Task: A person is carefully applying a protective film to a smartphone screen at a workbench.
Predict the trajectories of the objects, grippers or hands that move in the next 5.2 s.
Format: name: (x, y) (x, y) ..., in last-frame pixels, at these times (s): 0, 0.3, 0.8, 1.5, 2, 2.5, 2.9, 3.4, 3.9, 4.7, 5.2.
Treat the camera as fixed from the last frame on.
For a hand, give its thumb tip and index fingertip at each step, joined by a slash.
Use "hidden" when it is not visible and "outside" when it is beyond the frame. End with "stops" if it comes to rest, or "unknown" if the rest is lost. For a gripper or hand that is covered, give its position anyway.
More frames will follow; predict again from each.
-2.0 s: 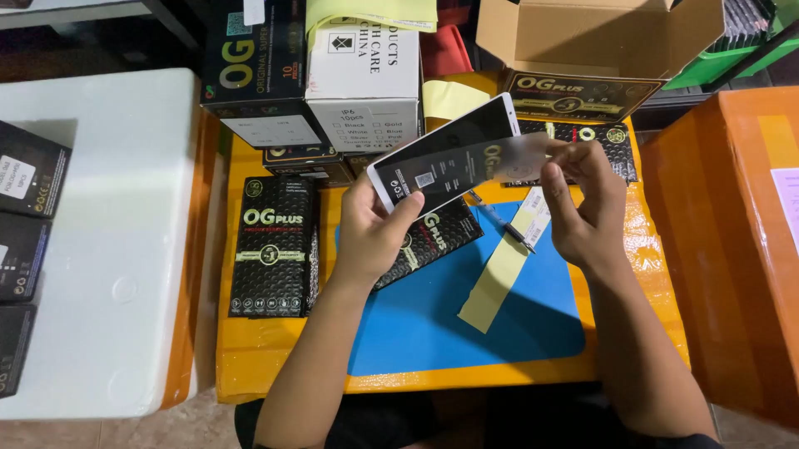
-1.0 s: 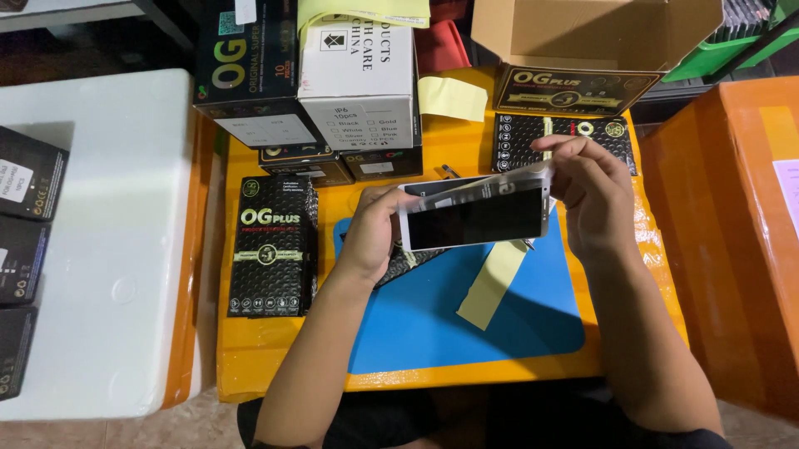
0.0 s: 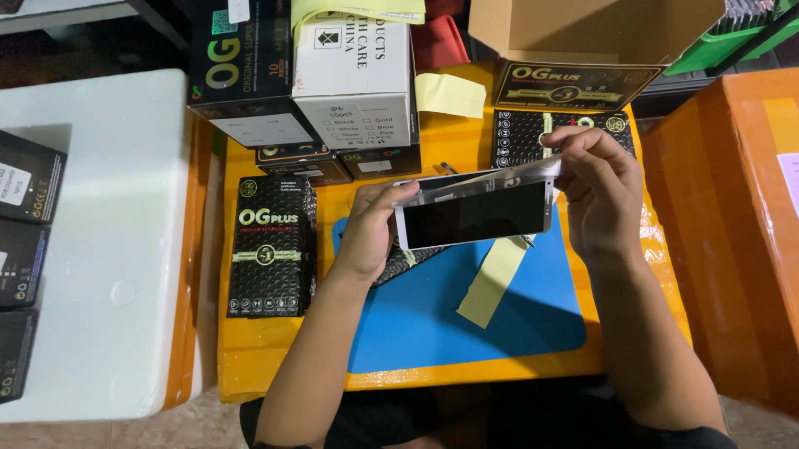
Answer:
smartphone screen panel with blue backing: (474, 212) (479, 215) (487, 213) (487, 171) (482, 173) (474, 178) (476, 177) (490, 179) (492, 189) (481, 178) (482, 161)
clear OG Plus printed protective film: (482, 183) (486, 186) (490, 191) (492, 155) (484, 160) (474, 169) (477, 165) (493, 164) (490, 175) (497, 172) (492, 159)
left hand: (423, 181)/(428, 202) (421, 186)/(425, 201) (408, 182)/(447, 175) (403, 219)/(417, 154) (448, 207)/(414, 158) (436, 208)/(405, 158) (439, 210)/(411, 157) (383, 181)/(425, 165) (427, 184)/(419, 219) (424, 180)/(449, 183) (416, 174)/(446, 176)
right hand: (573, 152)/(565, 162) (576, 153)/(570, 164) (576, 152)/(569, 163) (590, 145)/(590, 152) (582, 145)/(578, 154) (569, 151)/(564, 161) (576, 148)/(569, 159) (585, 135)/(584, 145) (576, 134)/(574, 146) (598, 150)/(593, 162) (586, 131)/(579, 134)

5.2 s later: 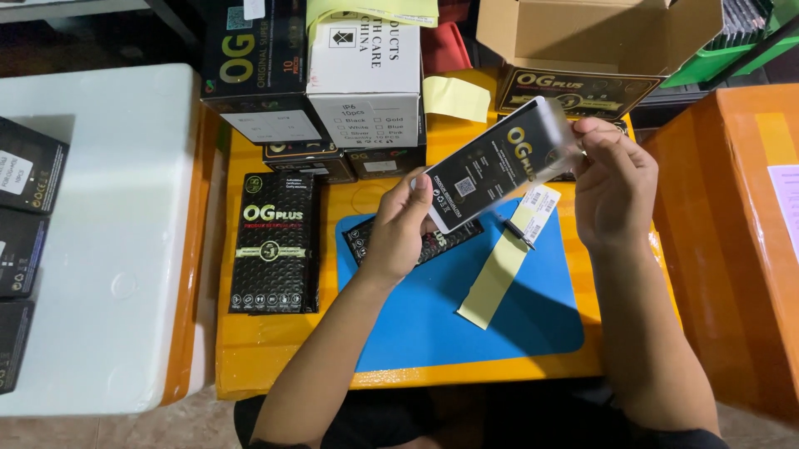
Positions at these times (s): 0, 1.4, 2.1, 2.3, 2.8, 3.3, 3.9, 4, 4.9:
smartphone screen panel with blue backing: (491, 165) (484, 155) (485, 158) (482, 160) (487, 149) (497, 203) (485, 221) (484, 223) (503, 176)
clear OG Plus printed protective film: (499, 163) (485, 154) (485, 158) (482, 160) (487, 149) (497, 203) (485, 221) (484, 223) (503, 176)
left hand: (426, 175)/(454, 179) (427, 186)/(445, 155) (428, 189)/(454, 170) (425, 190)/(452, 169) (422, 190)/(449, 164) (449, 196)/(471, 181) (449, 203)/(463, 211) (443, 199)/(465, 204) (518, 261)/(486, 169)
right hand: (591, 139)/(584, 141) (470, 211)/(460, 186) (508, 185)/(499, 151) (535, 163)/(534, 125) (585, 148)/(558, 116) (500, 206)/(500, 182) (494, 222)/(492, 222) (494, 222)/(493, 227) (498, 205)/(509, 190)

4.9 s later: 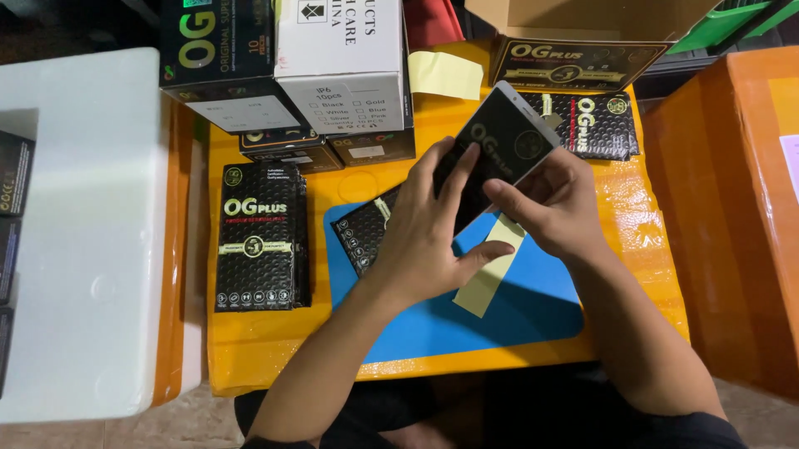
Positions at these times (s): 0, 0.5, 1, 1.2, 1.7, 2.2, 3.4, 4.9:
smartphone screen panel with blue backing: (493, 156) (451, 145) (440, 145) (435, 152) (437, 153) (441, 149) (441, 143) (524, 135)
yellow label backing strip: (492, 262) (492, 262) (492, 262) (477, 260) (465, 296) (470, 291) (484, 296) (484, 296)
small white label sticker: hidden hidden hidden hidden hidden (519, 242) (512, 121) hidden
left hand: (511, 247)/(474, 149) (434, 182)/(437, 133) (426, 176)/(446, 156) (425, 169)/(438, 177) (427, 179)/(440, 180) (432, 179)/(442, 184) (460, 213)/(435, 132) (469, 225)/(469, 145)
right hand: (489, 187)/(501, 170) (537, 165)/(527, 151) (534, 205)/(521, 182) (519, 237)/(520, 204) (514, 267)/(512, 250) (517, 265)/(519, 249) (517, 119)/(520, 112) (519, 149)/(511, 137)

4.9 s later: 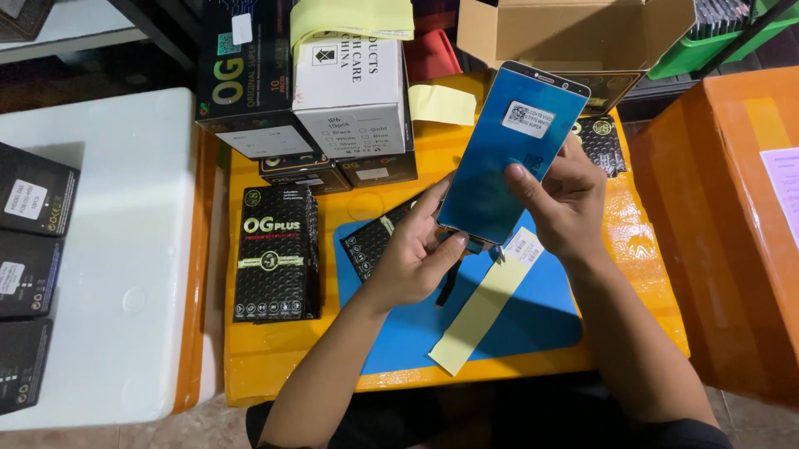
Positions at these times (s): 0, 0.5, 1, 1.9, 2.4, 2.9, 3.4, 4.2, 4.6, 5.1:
smartphone screen panel with blue backing: (512, 156) (512, 155) (513, 152) (484, 174) (459, 184) (446, 195) (441, 185) (445, 192) (442, 194) (451, 197)
small white label sticker: hidden hidden hidden hidden hidden (524, 137) (456, 212) (461, 214) (454, 213) (465, 208)
left hand: (467, 237)/(464, 166) (465, 234)/(461, 163) (464, 230)/(461, 164) (481, 238)/(477, 191) (469, 229)/(457, 185) (442, 207)/(435, 168) (444, 204)/(433, 156) (455, 209)/(452, 163) (440, 213)/(435, 169) (448, 216)/(445, 167)
right hand: (508, 168)/(501, 158) (508, 172)/(499, 159) (511, 170)/(502, 157) (479, 185)/(478, 163) (462, 208)/(458, 198) (540, 152)/(545, 118) (464, 211)/(475, 183) (459, 216)/(481, 188) (458, 208)/(490, 168) (457, 210)/(489, 155)

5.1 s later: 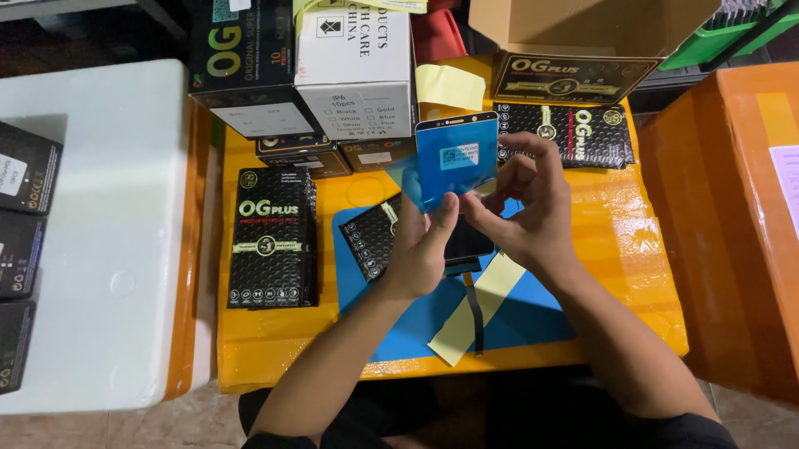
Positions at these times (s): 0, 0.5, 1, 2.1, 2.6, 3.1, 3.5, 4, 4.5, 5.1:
smartphone screen panel with blue backing: (458, 183) (447, 182) (415, 167) (427, 173) (433, 182) stops
small white label sticker: (472, 195) (457, 202) (431, 183) (446, 187) (452, 197) stops
black and clear pen: (501, 235) (501, 235) (484, 190) (576, 249) (585, 248) (579, 237) (579, 235) (583, 235) stops
left hand: (456, 202)/(453, 152) (445, 197)/(431, 142) (420, 182)/(407, 137) (429, 200)/(411, 155) (437, 207)/(419, 161) (446, 206)/(427, 161) (446, 204)/(419, 162) (445, 208)/(416, 165) (442, 213)/(420, 168) (440, 215)/(421, 167)
right hand: (464, 197)/(500, 140) (476, 195)/(477, 142) (492, 230)/(511, 232) (479, 201)/(499, 207) (488, 197)/(515, 221) (481, 197)/(513, 217) (481, 195)/(506, 216) stops

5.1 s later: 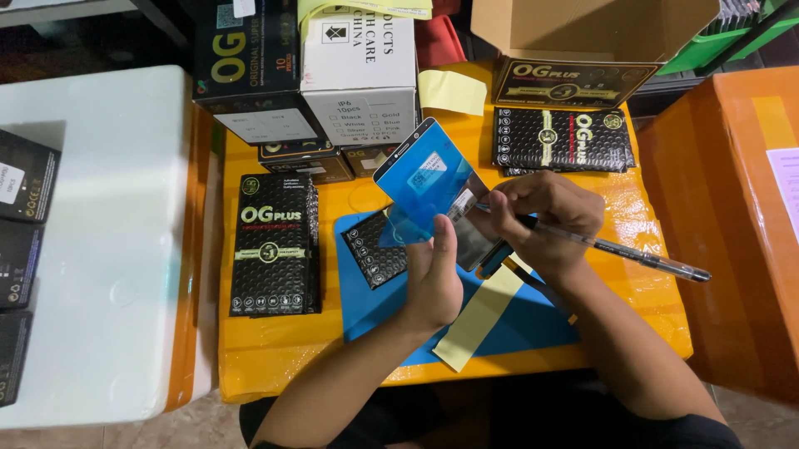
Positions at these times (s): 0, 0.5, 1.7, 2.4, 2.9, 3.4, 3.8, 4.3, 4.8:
smartphone screen panel with blue backing: (441, 193) (440, 194) (453, 171) (485, 181) (492, 181) (499, 181) (494, 183) (504, 168) (546, 108)
small white label sticker: (462, 202) (461, 203) (456, 187) (483, 200) (490, 199) (497, 204) (490, 200) (500, 184) (534, 114)
black and clear pen: (594, 243) (595, 246) hidden (527, 235) stops
black OG Plus bubble pouch: (378, 247) (378, 247) (378, 247) (378, 247) (378, 247) (378, 247) (378, 247) (400, 223) (429, 233)
left hand: (447, 222)/(426, 173) (447, 222)/(428, 172) (423, 207)/(430, 150) (472, 216)/(460, 152) (487, 254)/(463, 148) (487, 248)/(462, 150) (475, 238)/(464, 152) (451, 192)/(455, 161) (483, 232)/(441, 160)
right hand: (490, 200)/(514, 220) (493, 198)/(517, 223) (487, 208)/(492, 188) (509, 175)/(498, 180) (516, 176)/(504, 178) (533, 265)/(507, 148) (517, 184)/(549, 81) (527, 165)/(541, 95) (574, 112)/(624, 66)

